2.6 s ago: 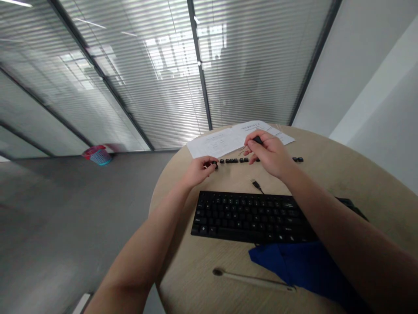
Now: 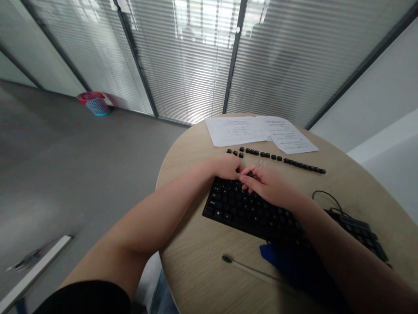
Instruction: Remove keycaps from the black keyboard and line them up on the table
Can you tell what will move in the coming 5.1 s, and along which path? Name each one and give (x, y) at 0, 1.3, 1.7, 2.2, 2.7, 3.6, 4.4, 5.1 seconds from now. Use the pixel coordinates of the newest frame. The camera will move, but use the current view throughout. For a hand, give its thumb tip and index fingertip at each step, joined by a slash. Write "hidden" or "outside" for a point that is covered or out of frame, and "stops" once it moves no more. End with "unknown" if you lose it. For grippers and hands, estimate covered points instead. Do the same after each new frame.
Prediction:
wire keycap puller with black handle: (251, 174) (247, 177) (248, 180) (248, 179) (251, 175) (249, 187) (251, 171) (252, 174)
left hand: (241, 178)/(236, 181) (240, 177)/(235, 176) (239, 179)/(235, 178) (241, 179)/(235, 177) (242, 178)/(237, 177) (244, 178)/(238, 179) (229, 198)/(241, 188) (230, 198)/(241, 187)
right hand: (240, 179)/(240, 184) (236, 182)/(236, 187) (239, 186)/(238, 188) (240, 184)/(238, 186) (241, 180)/(241, 184) (241, 194)/(239, 193) (240, 174)/(241, 182) (241, 178)/(241, 182)

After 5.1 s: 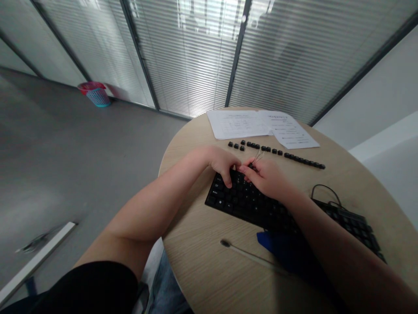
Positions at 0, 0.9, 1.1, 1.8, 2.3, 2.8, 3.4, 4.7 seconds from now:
wire keycap puller with black handle: (251, 166) (251, 167) (251, 167) (253, 166) (254, 167) (249, 171) (246, 172) (274, 153)
left hand: (229, 188)/(240, 178) (230, 189)/(240, 177) (230, 189)/(239, 177) (230, 188)/(238, 176) (230, 189)/(239, 178) (230, 189)/(243, 180) (230, 188)/(240, 183) (227, 175)/(236, 178)
right hand: (241, 169)/(241, 173) (243, 164)/(246, 171) (245, 156)/(248, 167) (247, 156)/(249, 166) (243, 172)/(244, 175) (238, 174)/(239, 178) (236, 176)/(238, 179) (264, 148)/(264, 154)

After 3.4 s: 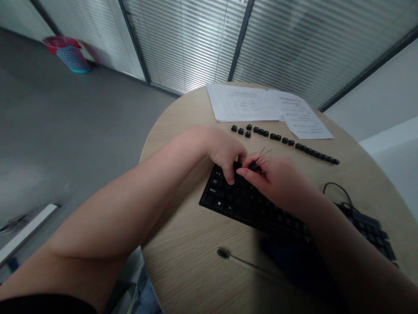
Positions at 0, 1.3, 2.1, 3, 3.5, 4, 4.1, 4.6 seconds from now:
wire keycap puller with black handle: (253, 167) (305, 145) (327, 131) outside (414, 203) (389, 205) (386, 206) (368, 202)
black keycap: hidden (263, 159) (273, 141) (253, 130) (247, 120) (244, 130) (243, 133) (239, 136)
left hand: (231, 185)/(242, 177) (227, 168)/(238, 172) (274, 148)/(273, 147) (252, 139)/(255, 131) (250, 127)/(247, 119) (246, 120)/(248, 122) (239, 107)/(240, 107) (234, 138)/(236, 136)
right hand: (240, 171)/(242, 174) (292, 137)/(286, 145) (325, 125)/(305, 133) unknown

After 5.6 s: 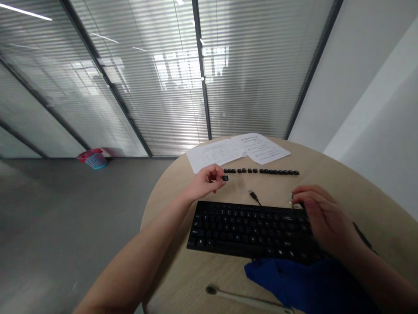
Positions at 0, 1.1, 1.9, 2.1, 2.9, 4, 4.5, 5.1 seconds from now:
wire keycap puller with black handle: (304, 204) hidden hidden hidden (239, 204) (233, 200) (229, 203) (230, 204)
left hand: (225, 184)/(223, 178) (219, 174)/(222, 169) (216, 177)/(218, 175) (216, 177)/(217, 176) (216, 171)/(216, 175) (216, 211)/(222, 208) stops
right hand: (303, 200)/(292, 205) (229, 176)/(228, 173) (227, 179)/(226, 178) (229, 174)/(229, 174) (234, 199)/(235, 205) (229, 199)/(231, 205) (223, 204)/(225, 210) (223, 207)/(225, 212)

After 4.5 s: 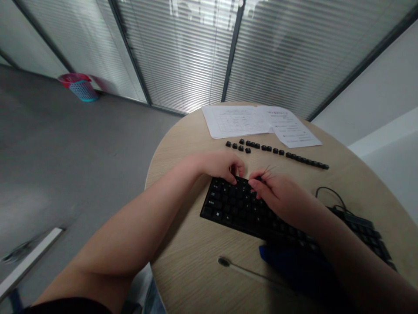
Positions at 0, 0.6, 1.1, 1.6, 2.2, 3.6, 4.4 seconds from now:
wire keycap puller with black handle: (257, 181) (256, 181) (260, 181) (286, 166) (284, 172) hidden hidden
black keycap: hidden hidden hidden (265, 170) (255, 166) (254, 156) (253, 149)
left hand: (234, 184)/(238, 181) (234, 183)/(240, 182) (234, 184)/(239, 181) (234, 183)/(239, 181) (258, 175)/(258, 173) (257, 161)/(265, 156) (239, 157)/(233, 165)
right hand: (250, 180)/(248, 186) (248, 184)/(247, 188) (255, 180)/(251, 185) (287, 158)/(280, 165) (291, 170)/(273, 170) (258, 161)/(255, 156) (251, 153)/(250, 150)

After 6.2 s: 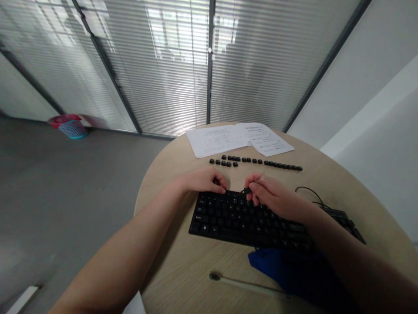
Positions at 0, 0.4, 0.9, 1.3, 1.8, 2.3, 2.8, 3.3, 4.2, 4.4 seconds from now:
wire keycap puller with black handle: (248, 189) (248, 190) (244, 191) (245, 191) (247, 190) (263, 177) (259, 180) (266, 167) hidden hidden
black keycap: hidden hidden hidden hidden hidden (243, 180) (239, 180) (236, 176) (249, 169) (245, 164)
left hand: (224, 193)/(226, 193) (224, 193)/(225, 193) (225, 193)/(224, 192) (225, 194)/(224, 192) (226, 194)/(225, 192) (234, 187)/(240, 183) (238, 186)/(239, 183) (235, 182)/(237, 178) (230, 175)/(228, 179) (225, 181)/(215, 185)
right hand: (248, 186)/(247, 193) (245, 186)/(246, 194) (238, 193)/(239, 200) (240, 188)/(241, 197) (248, 180)/(246, 190) (268, 171)/(259, 176) (263, 175)/(253, 180) (270, 175)/(260, 178) (250, 172)/(246, 169) (246, 166)/(244, 164)

